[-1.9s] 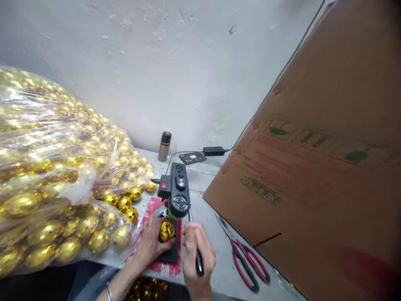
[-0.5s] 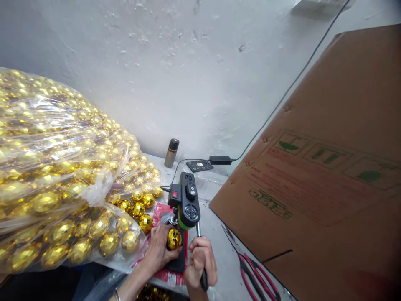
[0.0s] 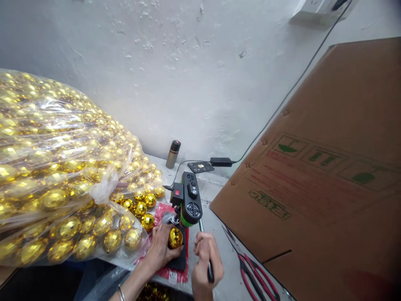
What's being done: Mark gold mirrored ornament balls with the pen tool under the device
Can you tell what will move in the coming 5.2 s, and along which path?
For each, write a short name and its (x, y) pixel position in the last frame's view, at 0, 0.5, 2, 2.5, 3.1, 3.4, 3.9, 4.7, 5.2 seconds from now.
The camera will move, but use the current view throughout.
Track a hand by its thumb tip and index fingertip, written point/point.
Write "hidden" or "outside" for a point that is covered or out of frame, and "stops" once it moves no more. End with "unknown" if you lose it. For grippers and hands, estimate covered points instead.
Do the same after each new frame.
gold mirrored ball: (148, 222) (150, 221) (177, 236) (177, 237) (176, 237) (176, 236) (174, 254) hidden hidden
gold mirrored ball: (140, 208) (140, 208) (140, 208) (140, 208) (140, 208) (140, 208) (140, 208) (165, 229) (174, 236)
metal press lever with black grip: (209, 266) (211, 264) (206, 269) (204, 271) (202, 268) (196, 265) (211, 262) (216, 251) (214, 257)
left hand: (177, 247)/(177, 229) (151, 227)/(152, 215) (177, 247)/(176, 230) (177, 247)/(176, 232) (177, 244)/(176, 229) (177, 242)/(175, 227) (170, 263)/(170, 233) (165, 222)/(162, 217) (173, 240)/(169, 226)
right hand: (203, 240)/(193, 252) (204, 240)/(195, 252) (202, 244)/(192, 253) (199, 246)/(190, 254) (198, 245)/(190, 254) (197, 247)/(187, 255) (204, 234)/(195, 244) (208, 226)/(198, 241) (206, 231)/(196, 243)

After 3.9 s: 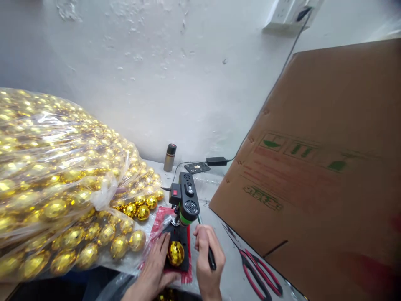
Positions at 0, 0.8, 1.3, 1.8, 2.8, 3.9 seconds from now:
gold mirrored ball: (143, 212) (164, 230) (174, 236) (177, 239) (177, 239) (176, 252)
metal press lever with black grip: (211, 256) (213, 245) (212, 250) (209, 259) (205, 269) (214, 252)
left hand: (174, 266)/(171, 235) (166, 224)/(163, 220) (175, 242)/(171, 228) (179, 248)/(176, 230) (180, 251)/(176, 234) (176, 267)/(173, 234)
right hand: (202, 230)/(194, 240) (205, 222)/(197, 237) (203, 226)/(195, 239) (200, 237)/(193, 245) (198, 246)/(189, 253) (203, 228)/(195, 239)

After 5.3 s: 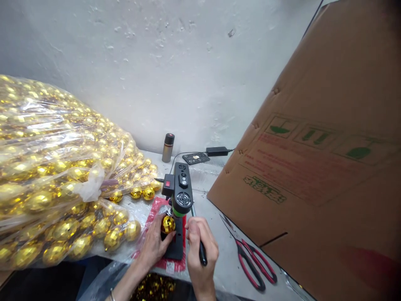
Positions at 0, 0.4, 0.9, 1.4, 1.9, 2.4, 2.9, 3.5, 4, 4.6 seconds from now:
gold mirrored ball: (168, 224) (171, 230) (171, 230) (171, 229) (171, 229) (169, 234) hidden hidden hidden hidden
gold mirrored ball: (148, 193) (148, 193) (148, 193) (148, 193) (148, 193) (148, 193) (148, 191) (162, 221) (169, 228) (171, 229)
metal press lever with black grip: (202, 250) (201, 251) (197, 259) (197, 260) (196, 259) (206, 244) (198, 255) (204, 245) (202, 251) (197, 260)
left hand: (171, 230)/(167, 215) (172, 238)/(169, 221) (173, 239)/(169, 222) (174, 239)/(170, 222) (174, 239)/(171, 222) (169, 248)/(168, 227) (153, 197)/(157, 188) (167, 221)/(164, 216) (173, 235)/(169, 221) (174, 239)/(171, 224)
right hand: (193, 224)/(184, 235) (194, 226)/(184, 235) (191, 236)/(182, 243) (191, 238)/(181, 243) (191, 239)/(183, 247) (195, 221)/(187, 234) (193, 231)/(183, 243) (196, 219)/(187, 233) (194, 224)/(184, 234) (192, 237)/(182, 243)

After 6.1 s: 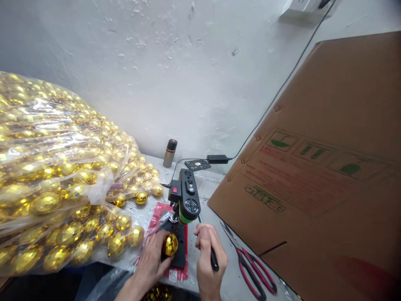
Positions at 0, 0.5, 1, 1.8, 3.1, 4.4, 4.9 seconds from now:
gold mirrored ball: (170, 244) (148, 280) hidden hidden hidden hidden hidden
gold mirrored ball: (141, 197) (143, 194) (160, 207) (171, 231) (175, 236) (172, 245) hidden
metal press lever with black grip: (212, 256) (206, 263) (209, 260) (212, 256) (203, 269) (214, 250) (206, 261)
left hand: (168, 255)/(169, 234) (147, 197)/(146, 191) (164, 208)/(161, 202) (172, 234)/(168, 220) (175, 247)/(173, 227) (171, 259)/(171, 234) (134, 225)/(139, 224)
right hand: (203, 231)/(194, 242) (200, 238)/(191, 250) (201, 235)/(192, 245) (204, 229)/(194, 240) (198, 245)/(188, 252) (204, 226)/(196, 242) (199, 237)/(191, 247)

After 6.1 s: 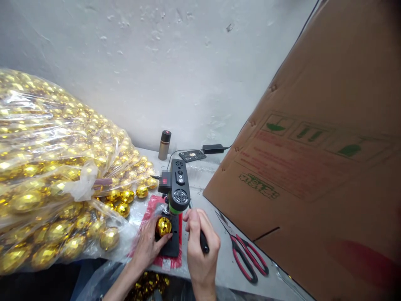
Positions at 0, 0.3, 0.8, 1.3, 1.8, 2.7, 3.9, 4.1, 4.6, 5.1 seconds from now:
gold mirrored ball: (164, 227) (165, 229) (168, 229) (168, 229) (168, 228) (147, 269) hidden hidden hidden hidden
gold mirrored ball: (142, 191) (142, 191) (142, 191) (142, 191) (142, 191) (142, 191) (158, 221) (165, 224) (167, 226) (167, 225)
metal press lever with black grip: (203, 239) (200, 246) (194, 256) (193, 259) (192, 257) (196, 250) (203, 240) (202, 242) (193, 255) (193, 257)
left hand: (167, 232)/(162, 216) (167, 237)/(167, 219) (172, 236)/(171, 220) (172, 237)/(170, 223) (171, 237)/(170, 222) (149, 283)/(149, 254) (163, 223)/(157, 211) (169, 229)/(164, 214) (171, 235)/(169, 219) (172, 235)/(169, 220)
right hand: (193, 212)/(184, 228) (193, 219)/(183, 232) (189, 233)/(179, 243) (188, 236)/(179, 243) (189, 234)/(179, 242) (191, 225)/(182, 239) (193, 214)/(185, 229) (193, 215)/(184, 230) (190, 233)/(179, 243) (187, 234)/(178, 242)

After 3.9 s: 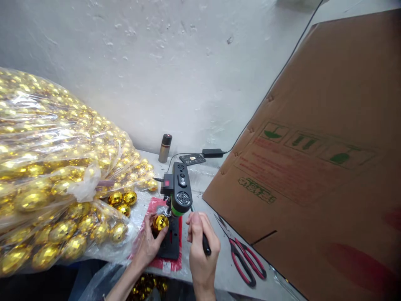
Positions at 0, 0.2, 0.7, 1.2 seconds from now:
gold mirrored ball: (160, 223) (166, 225) (169, 228) (169, 228)
metal press lever with black grip: (205, 242) (204, 244) (195, 256) (194, 259)
left hand: (164, 225)/(157, 214) (169, 232)/(164, 217) (171, 238)/(169, 221) (171, 238)/(169, 223)
right hand: (196, 216)/(187, 231) (195, 217)/(186, 232) (191, 235)/(181, 245) (189, 236)/(179, 244)

